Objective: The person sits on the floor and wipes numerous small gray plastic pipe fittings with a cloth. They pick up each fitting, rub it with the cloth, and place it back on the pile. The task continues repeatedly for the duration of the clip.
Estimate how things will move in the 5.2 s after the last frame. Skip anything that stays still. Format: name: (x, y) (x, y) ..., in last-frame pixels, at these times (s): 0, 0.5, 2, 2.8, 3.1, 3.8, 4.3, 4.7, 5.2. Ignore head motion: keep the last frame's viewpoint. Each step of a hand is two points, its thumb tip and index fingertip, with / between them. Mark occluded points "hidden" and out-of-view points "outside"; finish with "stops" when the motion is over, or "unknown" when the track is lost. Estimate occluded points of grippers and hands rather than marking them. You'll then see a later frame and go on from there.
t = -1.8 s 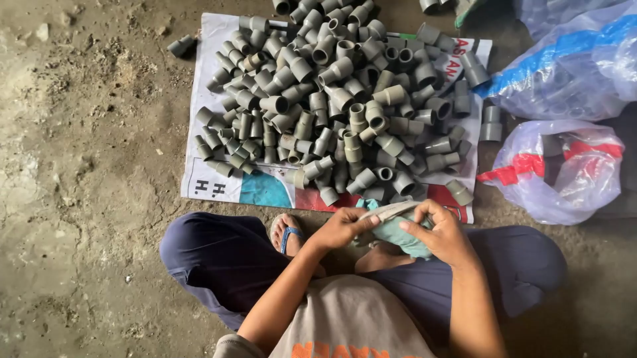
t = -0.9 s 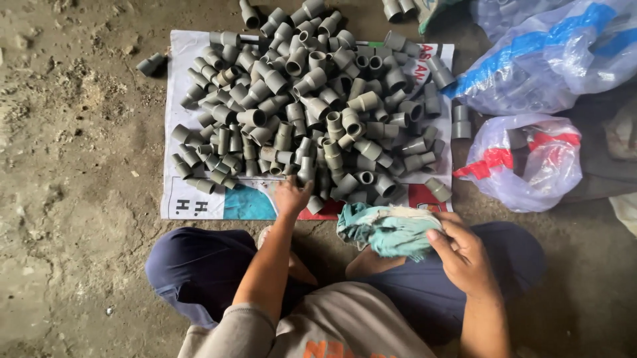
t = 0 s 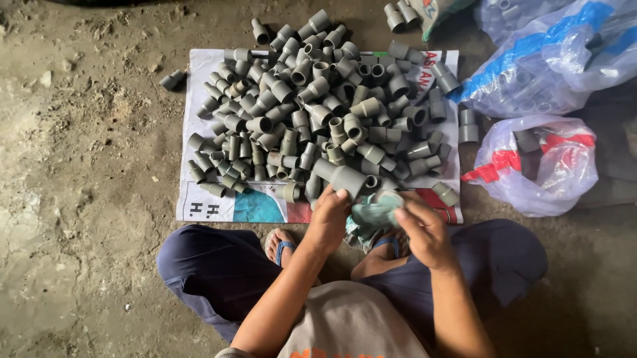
teal cloth rag: (373, 217) (380, 215) (401, 211) (352, 202) (351, 205) (360, 206) (360, 218) (358, 231) (375, 256)
gray plastic pipe reducer fitting: (339, 177) (395, 176) (345, 202) (340, 197) (344, 201) (352, 209) hidden hidden hidden
left hand: (345, 193)/(352, 178) (389, 238)/(379, 191) (339, 181)/(350, 191) (324, 175)/(340, 164) (328, 181)/(349, 189) (341, 168)/(365, 184) (346, 183)/(347, 190) (349, 194)/(356, 186) (382, 227)/(391, 215)
right hand: (395, 209)/(385, 207) (413, 183)/(386, 184) (438, 194)/(421, 177) (361, 174)/(359, 178) (361, 173)/(357, 176) (369, 185)/(374, 183) (370, 187)/(371, 205) (372, 200)/(361, 202) (375, 270)/(380, 257)

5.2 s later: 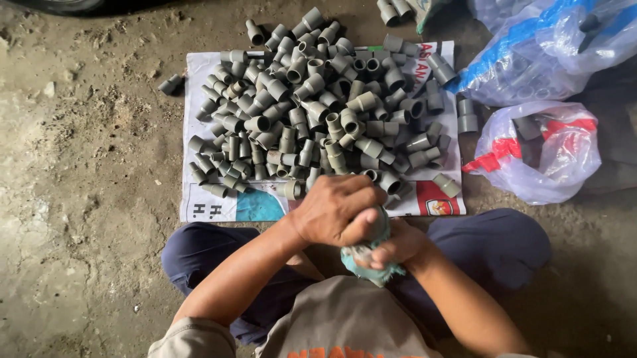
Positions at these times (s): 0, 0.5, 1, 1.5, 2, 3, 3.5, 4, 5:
teal cloth rag: (370, 249) (358, 216) (382, 222) (365, 232) (381, 225) (351, 231) (355, 244) (357, 235) (339, 252)
gray plastic pipe reducer fitting: hidden (355, 177) (335, 188) (356, 203) (324, 186) (338, 198) (332, 183) (334, 194) (329, 196)
left hand: (372, 218)/(382, 206) (362, 195)/(350, 157) (358, 204)/(347, 182) (342, 203)/(349, 196) (315, 186)/(318, 178) (345, 174)/(346, 180) (337, 165)/(337, 155) (369, 203)/(369, 185) (336, 194)/(354, 186)
right hand: (371, 262)/(376, 249) (343, 193)/(359, 194) (389, 196)/(406, 178) (363, 224)/(387, 233) (418, 179)/(402, 197) (334, 243)/(359, 226) (383, 204)/(382, 235) (359, 189)/(348, 201) (328, 231)/(349, 243)

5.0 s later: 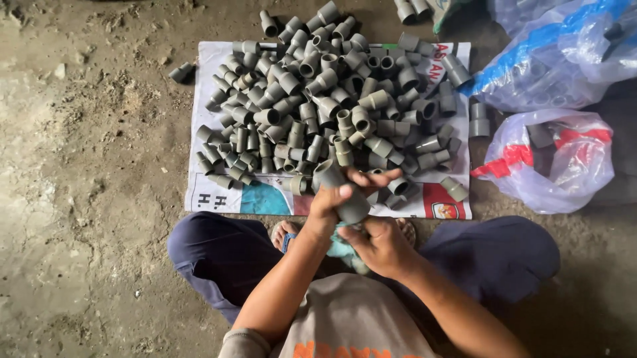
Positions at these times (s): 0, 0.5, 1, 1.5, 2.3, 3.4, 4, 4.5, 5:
teal cloth rag: (346, 249) (376, 223) (357, 236) (369, 230) (372, 225) (373, 257) (355, 239) (352, 231) (383, 210)
gray plastic pipe reducer fitting: (341, 192) (349, 184) (345, 186) (328, 184) (328, 195) (351, 208) (349, 196) (353, 184) (332, 175)
left hand: (348, 190)/(367, 184) (361, 196)/(362, 154) (348, 159)/(362, 167) (316, 159)/(343, 162) (332, 180)/(355, 193) (364, 203)/(378, 212) (358, 201)/(373, 160) (352, 189)/(363, 149) (344, 172)/(350, 151)
right hand: (337, 227)/(357, 240) (386, 190)/(384, 220) (349, 219)/(371, 227) (403, 206)/(396, 193) (384, 220)/(386, 216) (357, 269)/(342, 227) (359, 225)/(360, 213) (364, 221)/(369, 227) (376, 208)/(374, 205)

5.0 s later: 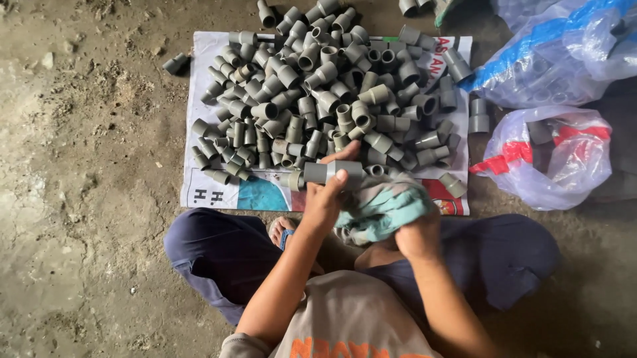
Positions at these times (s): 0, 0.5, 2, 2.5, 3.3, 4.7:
teal cloth rag: (384, 209) (396, 204) (376, 204) (449, 200) (389, 208) (373, 217)
gray plastic pipe reducer fitting: (333, 174) (403, 181) (447, 185) (546, 165) (389, 200) (358, 210)
left hand: (346, 171)/(352, 149) (379, 239)/(377, 180) (293, 194)/(319, 185) (317, 219)/(316, 217) (345, 212)/(347, 227) (317, 219)/(355, 215)
right hand: (377, 207)/(375, 204) (426, 198)/(391, 180) (496, 193)/(444, 174) (573, 181)/(533, 155) (417, 206)/(406, 188) (374, 225)/(382, 211)

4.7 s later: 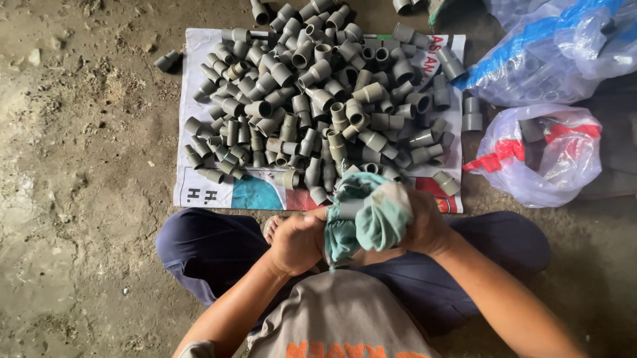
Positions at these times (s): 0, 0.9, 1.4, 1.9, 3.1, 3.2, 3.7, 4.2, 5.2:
teal cloth rag: (368, 217) (378, 225) (388, 226) (382, 236) (382, 200) (377, 205) (369, 204) (346, 246) (356, 223)
gray plastic pipe reducer fitting: (353, 210) (362, 224) (372, 221) (369, 237) (309, 187) (311, 189) (318, 193) (335, 203) (324, 200)
left hand: (313, 219)/(351, 215) (357, 243)/(336, 244) (360, 236)/(344, 230) (349, 256)/(337, 246) (292, 168)/(319, 171) (295, 168)/(323, 171) (305, 174)/(329, 174) (344, 190)/(365, 193) (330, 188)/(333, 169)
right hand: (370, 224)/(378, 210) (375, 229)/(384, 215) (361, 222)/(371, 209) (354, 224)/(364, 209) (364, 218)/(377, 200) (368, 221)/(382, 202) (366, 218)/(367, 217) (332, 248)/(335, 242) (384, 217)/(384, 196)

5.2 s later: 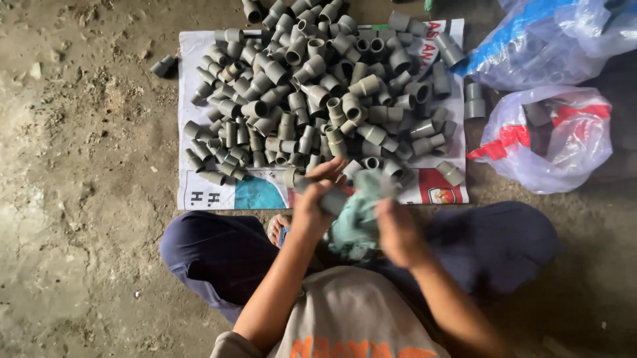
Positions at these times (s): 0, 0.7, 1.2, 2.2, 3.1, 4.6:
teal cloth rag: (358, 219) (352, 231) (349, 204) (338, 190) (333, 229) (357, 210)
gray plastic pipe reducer fitting: (323, 197) hidden hidden hidden (324, 188) (345, 207)
left hand: (329, 184)/(332, 165) (373, 203)/(372, 190) (463, 323)/(467, 327) (351, 213)/(355, 208) (332, 172)/(342, 180) (354, 218)/(360, 213)
right hand: (387, 211)/(386, 191) (336, 192)/(354, 182) (339, 204)/(334, 202) (370, 214)/(371, 222) (330, 219)/(340, 223) (353, 191)/(366, 203)

